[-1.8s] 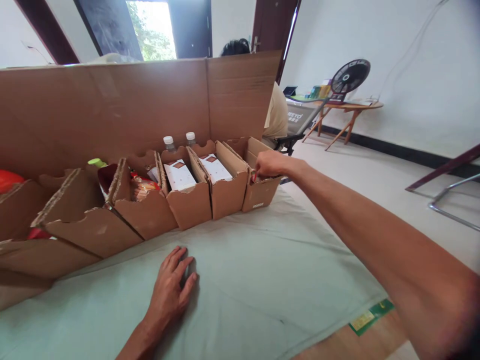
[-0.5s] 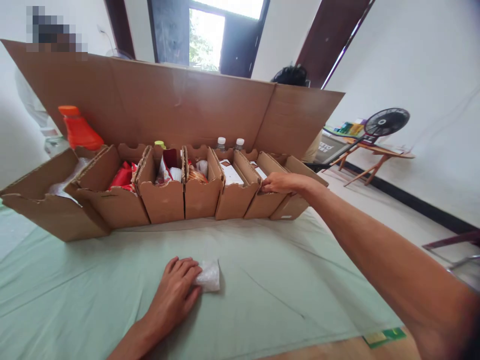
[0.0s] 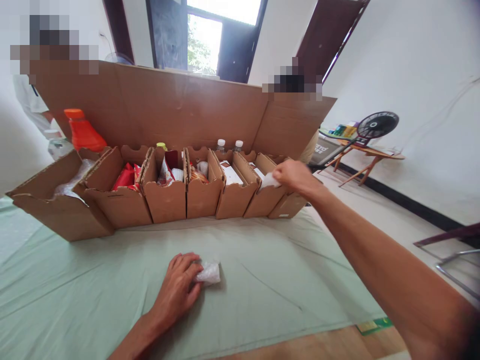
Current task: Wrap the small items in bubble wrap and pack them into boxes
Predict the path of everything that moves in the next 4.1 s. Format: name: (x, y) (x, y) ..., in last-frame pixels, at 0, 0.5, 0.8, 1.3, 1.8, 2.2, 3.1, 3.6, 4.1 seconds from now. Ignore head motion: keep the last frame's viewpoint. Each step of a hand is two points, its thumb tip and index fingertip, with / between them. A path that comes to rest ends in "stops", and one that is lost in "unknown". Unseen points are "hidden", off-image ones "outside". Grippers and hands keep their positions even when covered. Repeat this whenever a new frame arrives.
bunch of small bubble wrap rolls: (209, 272) (204, 279) (206, 284) (205, 284) (199, 288) (195, 272) (200, 272) (173, 270) (162, 271)
left hand: (191, 280)/(202, 272) (189, 295)/(207, 280) (190, 296)/(198, 252) (192, 292)/(202, 274) (183, 299)/(201, 276) (180, 286)/(180, 236) (185, 283)/(193, 269) (150, 302)/(172, 263) (145, 285)/(156, 256)
right hand: (275, 175)/(276, 178) (224, 224)/(216, 221) (243, 183)/(238, 187) unknown

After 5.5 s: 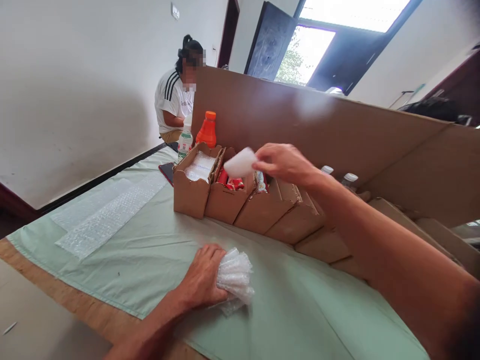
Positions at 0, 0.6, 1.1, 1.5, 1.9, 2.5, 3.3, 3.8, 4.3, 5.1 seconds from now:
bunch of small bubble wrap rolls: (235, 277) (206, 273) (209, 267) (196, 273) (17, 265) outside (137, 208) (133, 207) stops
bubble wrap sheet: (200, 167) (200, 167) (197, 171) (289, 203) (179, 254) (143, 218) (150, 222) stops
left hand: (223, 286)/(228, 261) (191, 292)/(201, 256) (194, 289)/(201, 253) (183, 289)/(186, 257) (23, 272)/(17, 254) (1, 260)/outside (123, 223)/(142, 190) (119, 197)/(112, 172) (118, 226)/(134, 208) (248, 306)/(266, 287)
right hand: (255, 169)/(255, 172) (226, 197)/(219, 195) (198, 166)/(196, 167) (303, 220)/(300, 223) (189, 244)/(183, 246) (153, 225)/(152, 213) (164, 221)/(161, 213) (166, 220)/(162, 214) (164, 222)/(160, 221) (436, 303)/(426, 282)

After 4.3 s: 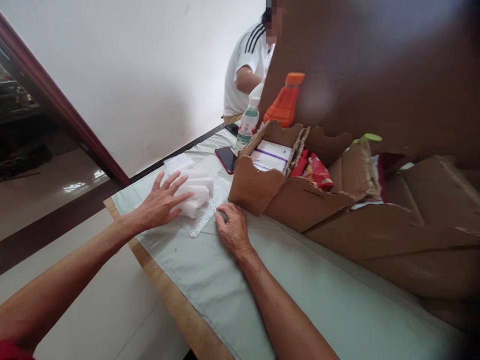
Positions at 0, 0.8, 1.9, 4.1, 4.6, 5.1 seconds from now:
long bubble wrap strip: (155, 211) (155, 211) (155, 211) (155, 211) (155, 211) (234, 325)
left hand: (177, 210)/(191, 196) outside/(368, 359) outside unknown

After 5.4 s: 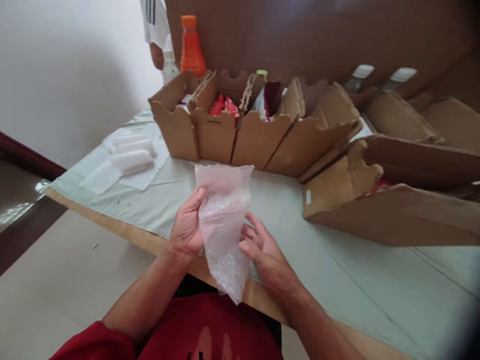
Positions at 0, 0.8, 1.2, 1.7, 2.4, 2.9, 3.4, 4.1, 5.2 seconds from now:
long bubble wrap strip: (224, 228) (266, 246) (264, 242) (254, 238) (262, 240) (261, 242) (261, 248) (257, 237) (257, 220)
left hand: (208, 186)/(214, 182) (229, 240)/(219, 236) (228, 233)/(226, 210) (260, 264)/(272, 232) (279, 275)/(288, 236) (218, 234)/(221, 213) (222, 221)/(223, 216) (243, 286)/(268, 268) (243, 252)/(251, 247)
right hand: (242, 239)/(240, 211) (340, 247)/(346, 237) (329, 249)/(330, 230) (261, 255)/(262, 228) (291, 258)/(297, 227) (327, 271)/(322, 251) (311, 271)/(310, 260) (276, 273)/(264, 270) (272, 262)/(264, 245)

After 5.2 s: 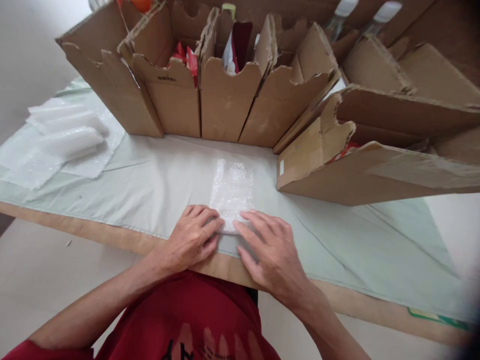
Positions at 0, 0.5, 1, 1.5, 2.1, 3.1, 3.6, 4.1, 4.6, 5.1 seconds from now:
long bubble wrap strip: (232, 196) (238, 207) (238, 211) (243, 208) (237, 218) (240, 244) (238, 214) (237, 212) (236, 208) (238, 201)
left hand: (215, 231)/(224, 225) (219, 213)/(225, 208) (223, 219)/(230, 213) (230, 205)/(233, 197) (223, 199)/(224, 200) (228, 198)/(228, 202) (226, 175)/(237, 167) (228, 169)/(239, 162) (229, 168)/(238, 162) (217, 240)/(227, 213)
right hand: (243, 237)/(234, 221) (246, 225)/(242, 213) (249, 226)/(241, 217) (250, 223)/(238, 217) (241, 235)/(238, 217) (246, 206)/(252, 211) (258, 245)/(251, 221) (240, 254)/(231, 259) (227, 245)/(215, 240) (228, 234)/(217, 239)

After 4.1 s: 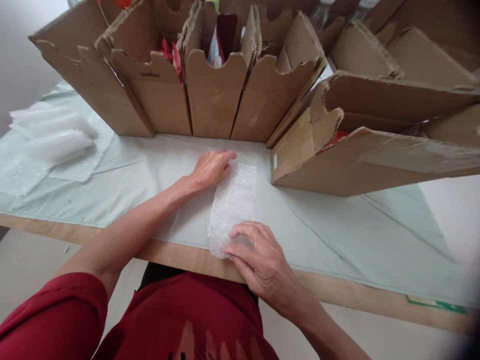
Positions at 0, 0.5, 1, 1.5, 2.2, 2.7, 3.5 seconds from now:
long bubble wrap strip: (233, 208) (231, 204) (232, 197) (234, 205) (234, 194) (237, 186) (242, 187)
left hand: (222, 165)/(233, 157) (224, 163)/(233, 157) (212, 237)/(221, 209) (209, 224)/(222, 207) (224, 194)/(235, 184) (218, 200)/(233, 191) (229, 197)/(234, 184)
right hand: (235, 250)/(226, 256) (222, 242)/(210, 237) (223, 230)/(212, 236) (254, 235)/(248, 223) (236, 221)/(224, 224) (235, 218)/(229, 208) (240, 212)/(236, 202)

